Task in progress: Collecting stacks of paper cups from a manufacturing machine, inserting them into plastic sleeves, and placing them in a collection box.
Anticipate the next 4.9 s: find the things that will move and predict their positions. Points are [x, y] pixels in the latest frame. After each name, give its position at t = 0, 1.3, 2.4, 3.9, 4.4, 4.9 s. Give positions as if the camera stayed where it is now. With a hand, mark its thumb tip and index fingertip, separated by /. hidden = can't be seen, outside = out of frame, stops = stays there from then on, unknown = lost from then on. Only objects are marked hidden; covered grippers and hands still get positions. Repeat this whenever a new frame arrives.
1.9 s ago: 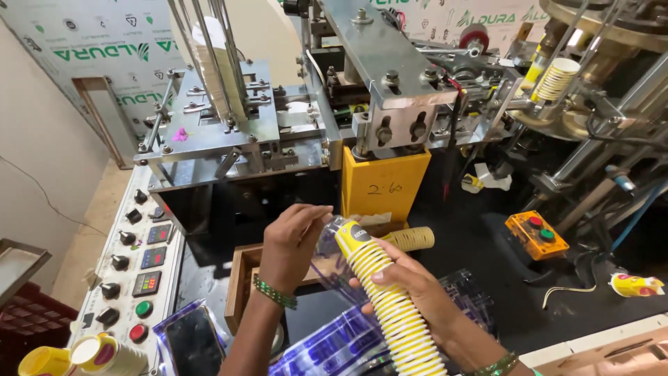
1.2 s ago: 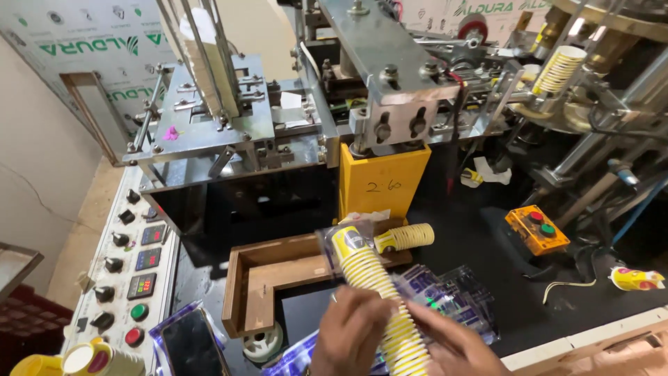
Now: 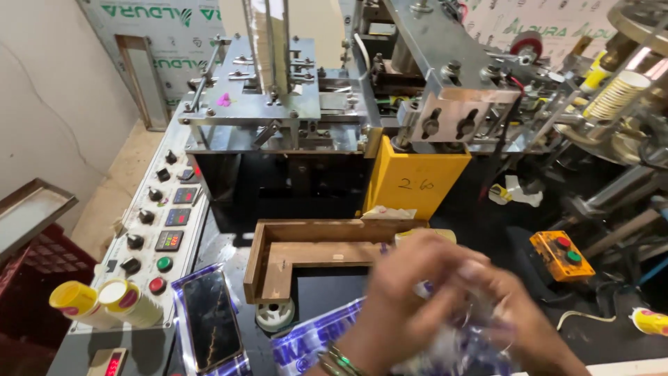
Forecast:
long stack of yellow paper cups: [459, 339] [534, 248] [404, 304] outside outside hidden
clear plastic sleeve with purple print: [464, 329] [523, 248] [404, 299] outside outside hidden
left hand: [458, 290]/[477, 268] [400, 246]/[404, 244] [411, 264]/[409, 262] outside outside [260, 370]/[259, 349]
right hand: [464, 262]/[439, 263] [407, 286]/[408, 276] [426, 261]/[414, 250] unknown

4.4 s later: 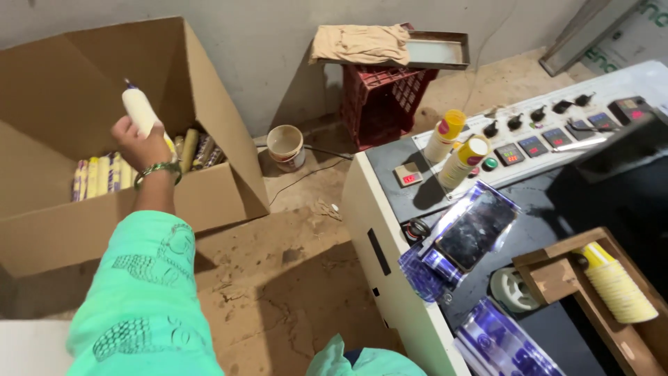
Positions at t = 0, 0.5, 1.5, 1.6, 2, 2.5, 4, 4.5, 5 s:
left hand: [158, 124]/[130, 117] [492, 302]/[519, 296] [520, 371]/[527, 362] [520, 367]/[520, 358] [533, 337]/[553, 339] [554, 262]/[553, 264] [635, 233]/[645, 227] outside outside/[626, 375]

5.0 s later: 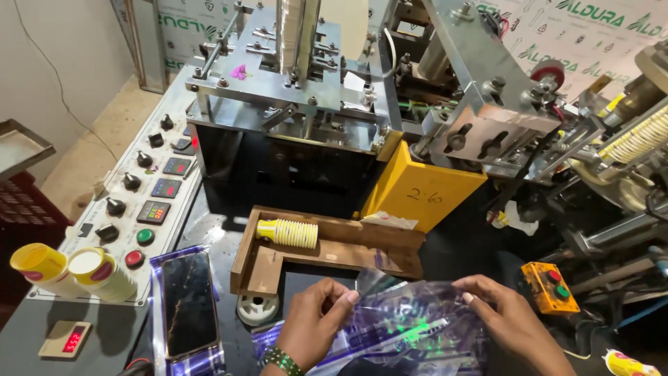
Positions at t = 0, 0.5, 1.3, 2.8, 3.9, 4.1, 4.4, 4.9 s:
clear plastic sleeve with purple print: [407, 311] [405, 314] [388, 326] [379, 334] [381, 324] [383, 317] [378, 330] [379, 313]
left hand: [354, 294]/[349, 306] [357, 309]/[353, 309] [377, 320]/[376, 322] [376, 324]/[363, 327] [375, 322]/[366, 324] [379, 325]/[365, 327] [382, 333]/[369, 334] [369, 319]/[353, 324]
right hand: [464, 297]/[459, 288] [449, 298]/[444, 285] [406, 302]/[400, 307] [386, 325]/[388, 330] [390, 322]/[389, 322] [390, 323]/[387, 323] [380, 330]/[382, 327] [395, 323]/[399, 321]

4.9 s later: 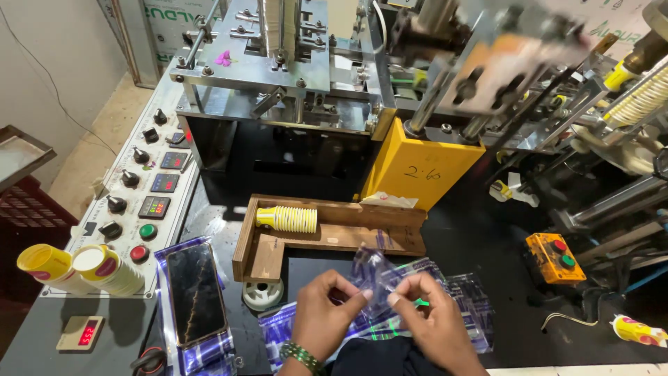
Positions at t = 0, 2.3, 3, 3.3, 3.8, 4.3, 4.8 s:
clear plastic sleeve with purple print: [378, 287] hidden hidden [360, 297] [351, 305] [358, 303] [306, 261]
stack of yellow paper cups: [639, 101] outside [550, 191] [448, 214] [347, 217] stops
right hand: [393, 297]/[398, 294] outside [531, 208]/[529, 198] [430, 218]/[432, 211] [369, 241]/[359, 239] [392, 236]/[385, 224] [383, 221]/[383, 219]

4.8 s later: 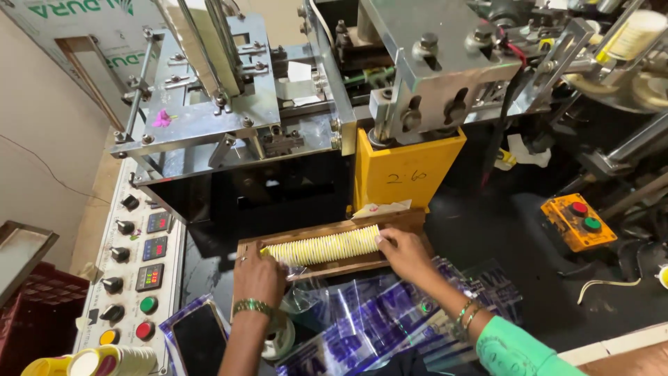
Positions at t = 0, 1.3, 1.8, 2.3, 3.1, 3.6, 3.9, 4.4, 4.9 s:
clear plastic sleeve with purple print: [308, 303] [290, 351] [288, 353] [294, 359] [294, 360] [295, 356] [296, 360] [296, 359] [296, 366]
stack of yellow paper cups: [336, 245] [373, 369] [367, 375] outside outside outside outside stops
left hand: [280, 264]/[271, 272] [266, 267]/[286, 252] [262, 271]/[284, 257] [265, 270]/[286, 258] [266, 272]/[285, 268] [267, 274]/[285, 269] [266, 278]/[287, 263] [272, 278]/[288, 265] [273, 277]/[287, 271]
right hand: [378, 240]/[380, 235] outside outside outside outside outside outside outside outside

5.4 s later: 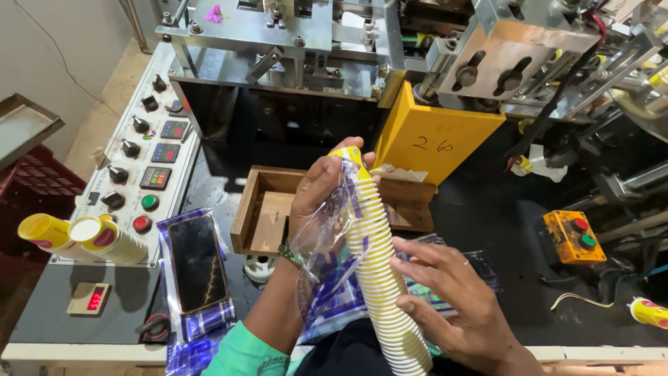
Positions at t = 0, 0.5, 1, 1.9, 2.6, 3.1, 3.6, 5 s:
clear plastic sleeve with purple print: [326, 240] [333, 246] [341, 249] [355, 255] [363, 166] [376, 154] [406, 167] [425, 294]
stack of yellow paper cups: [382, 277] [387, 274] [392, 271] [400, 251] [412, 235] [406, 231] [397, 236] [367, 281]
left hand: [329, 162]/[346, 166] [340, 166]/[362, 159] [350, 172]/[364, 184] [375, 183]/[386, 194] [376, 118]/[374, 109] [392, 130]/[390, 118] [421, 163]/[424, 152] [468, 313]/[487, 280]
right hand: [400, 302]/[397, 261] [405, 287]/[402, 247] [407, 273]/[408, 232] [401, 239]/[414, 195] [421, 221]/[401, 173] [414, 223]/[394, 181] [397, 225]/[395, 187] [444, 289]/[447, 295]

